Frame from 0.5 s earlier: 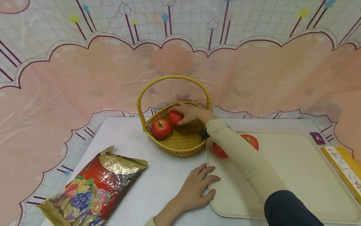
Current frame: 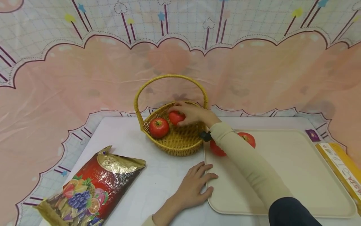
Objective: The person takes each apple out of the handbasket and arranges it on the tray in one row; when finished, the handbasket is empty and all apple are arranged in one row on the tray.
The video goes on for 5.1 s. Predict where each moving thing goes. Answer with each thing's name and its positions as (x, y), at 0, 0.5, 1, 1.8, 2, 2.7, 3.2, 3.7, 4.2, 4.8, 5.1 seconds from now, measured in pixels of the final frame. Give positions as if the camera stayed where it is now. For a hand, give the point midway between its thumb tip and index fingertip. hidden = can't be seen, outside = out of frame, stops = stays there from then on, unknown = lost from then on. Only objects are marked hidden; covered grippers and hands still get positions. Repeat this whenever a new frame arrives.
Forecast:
red apple: (177, 117) (183, 118) (189, 121) (199, 124) (202, 127) (212, 130) (219, 130) (226, 130) (230, 131) (235, 129) (239, 129)
right hand: (169, 118) (175, 120) (180, 122) (190, 126) (194, 129) (203, 131) (209, 132) (215, 132) (220, 131) (224, 129) (227, 128)

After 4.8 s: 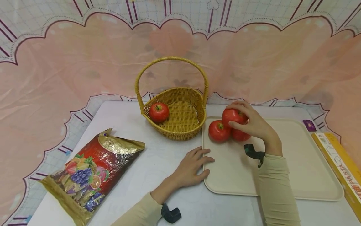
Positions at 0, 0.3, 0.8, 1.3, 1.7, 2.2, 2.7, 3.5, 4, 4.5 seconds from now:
red apple: (234, 117) (238, 117) (242, 115) (247, 116) (250, 116) (256, 117) (262, 119) (263, 127) (263, 129) (264, 130)
right hand: (224, 117) (227, 116) (232, 114) (237, 114) (241, 114) (246, 114) (252, 116) (253, 124) stops

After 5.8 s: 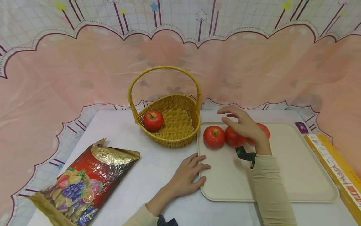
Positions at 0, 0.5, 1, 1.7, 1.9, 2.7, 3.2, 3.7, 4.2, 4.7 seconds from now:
right hand: (216, 117) (195, 122) (181, 121) (169, 119) (166, 119) (160, 117) (155, 118) (152, 119) (147, 120) (144, 122)

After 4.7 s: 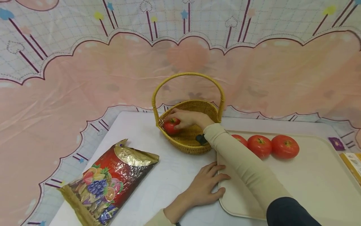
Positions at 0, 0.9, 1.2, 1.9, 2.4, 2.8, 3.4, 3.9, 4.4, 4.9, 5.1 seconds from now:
red apple: (172, 126) (171, 126) (171, 126) (175, 124) (178, 123) (181, 123) (186, 124) (191, 125) (198, 129) (206, 130) (211, 130)
right hand: (165, 125) (163, 127) (163, 128) (166, 125) (169, 124) (172, 125) (176, 125) (182, 127) (188, 129) (197, 131) (201, 132)

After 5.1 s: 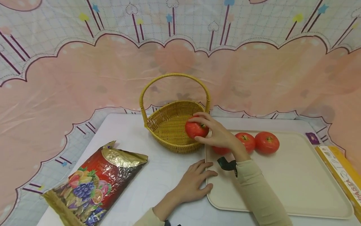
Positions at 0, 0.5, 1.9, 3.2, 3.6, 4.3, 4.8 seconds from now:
red apple: (197, 128) (204, 129) (223, 128) (246, 126) (254, 126) (264, 126) (273, 126)
right hand: (188, 130) (196, 132) (213, 129) (235, 125) (243, 124) (253, 124) (262, 122)

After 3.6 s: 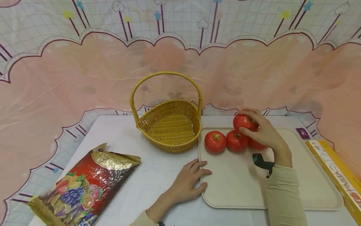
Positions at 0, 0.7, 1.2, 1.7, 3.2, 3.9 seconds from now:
red apple: (245, 124) (255, 123) (264, 122) (268, 124) (280, 128) hidden
right hand: (235, 121) (245, 121) (254, 119) (259, 119) (269, 125) unknown

